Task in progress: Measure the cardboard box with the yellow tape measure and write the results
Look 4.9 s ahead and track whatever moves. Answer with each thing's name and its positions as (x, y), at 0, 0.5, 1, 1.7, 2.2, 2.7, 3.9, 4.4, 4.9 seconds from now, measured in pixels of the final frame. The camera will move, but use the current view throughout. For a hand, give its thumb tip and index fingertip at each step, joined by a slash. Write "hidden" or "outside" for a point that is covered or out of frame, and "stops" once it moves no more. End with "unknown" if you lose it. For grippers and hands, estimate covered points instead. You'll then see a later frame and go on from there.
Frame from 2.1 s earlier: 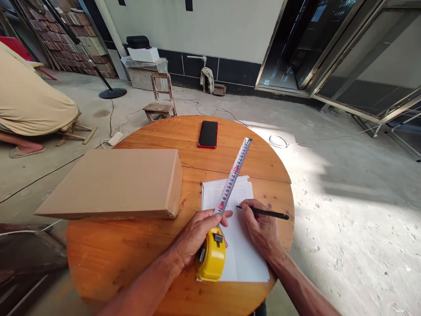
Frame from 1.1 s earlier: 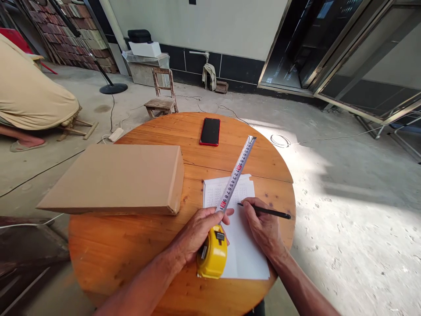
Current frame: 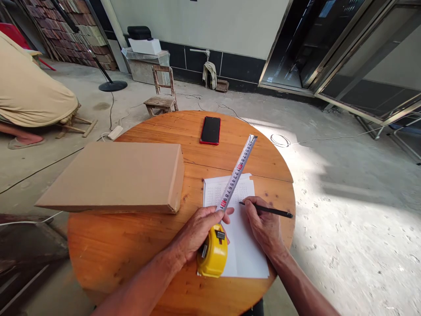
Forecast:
yellow tape measure: (213, 251) (213, 251) (213, 251) (211, 258) (202, 295) outside hidden hidden hidden
black pen: (267, 209) (267, 209) (276, 210) (248, 222) stops
brown cardboard box: (120, 177) (120, 177) (120, 177) (120, 177) (120, 177) (120, 177) (128, 186) (111, 201) (110, 204)
left hand: (226, 210)/(226, 222) (227, 210)/(227, 222) (226, 212)/(226, 223) (228, 218)/(227, 228) (224, 246)/(227, 252) outside unknown
right hand: (248, 202)/(244, 205) (247, 202)/(244, 206) (257, 197)/(254, 193) (261, 215)/(248, 199) (265, 217)/(254, 202) (277, 217)/(270, 201) (120, 214)/(124, 152) (121, 237)/(109, 166) (121, 229)/(108, 171)

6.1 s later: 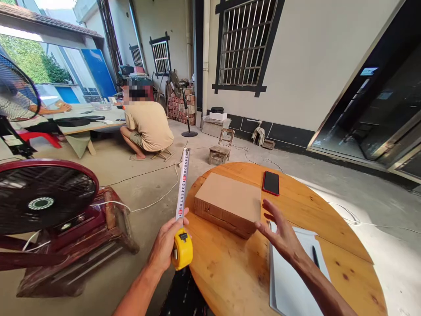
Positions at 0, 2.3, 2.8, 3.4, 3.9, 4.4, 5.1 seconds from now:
yellow tape measure: (182, 249) hidden hidden outside (156, 275) (157, 201) (160, 200)
brown cardboard box: (228, 205) (232, 218) (231, 219) (229, 217) (227, 223) (222, 220) (222, 220)
right hand: (257, 219)/(264, 199) (259, 240)/(261, 193) (255, 251)/(263, 201) (254, 248)/(261, 201) (260, 241)/(269, 195) (268, 227)/(269, 197) (256, 218)/(255, 196)

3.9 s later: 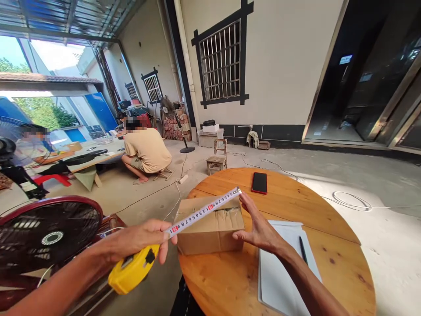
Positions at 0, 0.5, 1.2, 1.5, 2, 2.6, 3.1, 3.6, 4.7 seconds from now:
yellow tape measure: (134, 269) (141, 214) (145, 213) (144, 216) (137, 216) (150, 244) (175, 238) hidden (291, 286)
black pen: (303, 250) (303, 250) (303, 250) (303, 250) (303, 250) (303, 250) (303, 250) (307, 262) (353, 263)
brown cardboard box: (209, 226) (205, 223) (205, 223) (205, 223) (205, 223) (210, 210) (217, 207) (215, 199) (215, 199)
left hand: (171, 236)/(176, 244) (170, 207)/(172, 215) (170, 210)/(166, 217) (167, 211)/(165, 219) (163, 206)/(162, 214) (171, 216)/(171, 223) (186, 216)/(186, 219) unknown
right hand: (233, 235)/(240, 194) (240, 221)/(243, 196) (230, 216)/(230, 197) (230, 216)/(229, 198) (231, 215)/(238, 201) (239, 216)/(239, 200) (245, 234)/(245, 217) (311, 254)/(299, 248) (336, 255)/(332, 255)

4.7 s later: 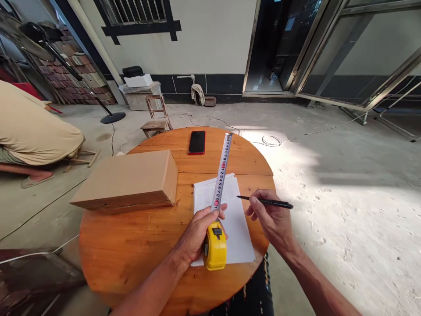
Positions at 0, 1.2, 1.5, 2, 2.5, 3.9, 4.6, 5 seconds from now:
black pen: (265, 201) (244, 199) stops
right hand: (253, 199)/(251, 199) (233, 198)/(229, 199) (233, 199)/(229, 200) (235, 198)/(231, 199) stops

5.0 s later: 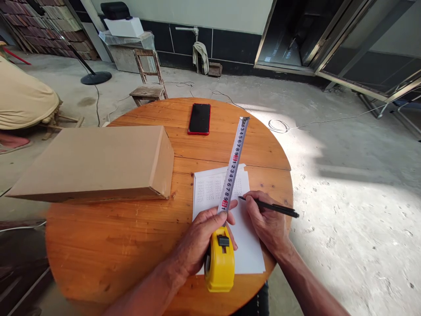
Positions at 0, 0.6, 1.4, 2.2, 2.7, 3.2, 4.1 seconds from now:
yellow tape measure: (220, 260) (220, 259) (220, 260) (220, 260) (220, 260) (220, 260) outside
black pen: (269, 206) (272, 206) (279, 206) (273, 204) (274, 204) (279, 204) (266, 228)
left hand: (228, 212)/(231, 223) (228, 211)/(231, 223) (228, 211)/(233, 222) (228, 211)/(231, 224) (227, 211)/(232, 223) (228, 213)/(232, 224) (178, 250)/(190, 254)
right hand: (250, 198)/(245, 199) (251, 197)/(246, 198) (257, 197)/(252, 197) (254, 196)/(249, 197) (254, 197)/(250, 198) (262, 191)/(257, 185) (267, 210)/(251, 194)

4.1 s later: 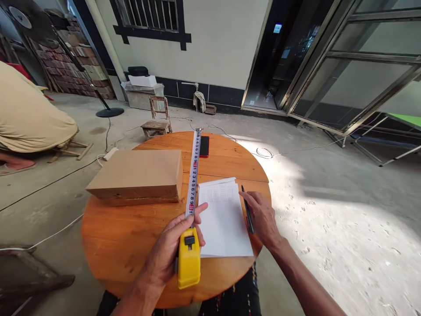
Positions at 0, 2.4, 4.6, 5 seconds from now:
yellow tape measure: (189, 258) outside hidden outside
black pen: (247, 210) (236, 209) stops
left hand: (196, 215)/(203, 219) outside outside outside
right hand: (249, 203)/(238, 193) outside outside outside

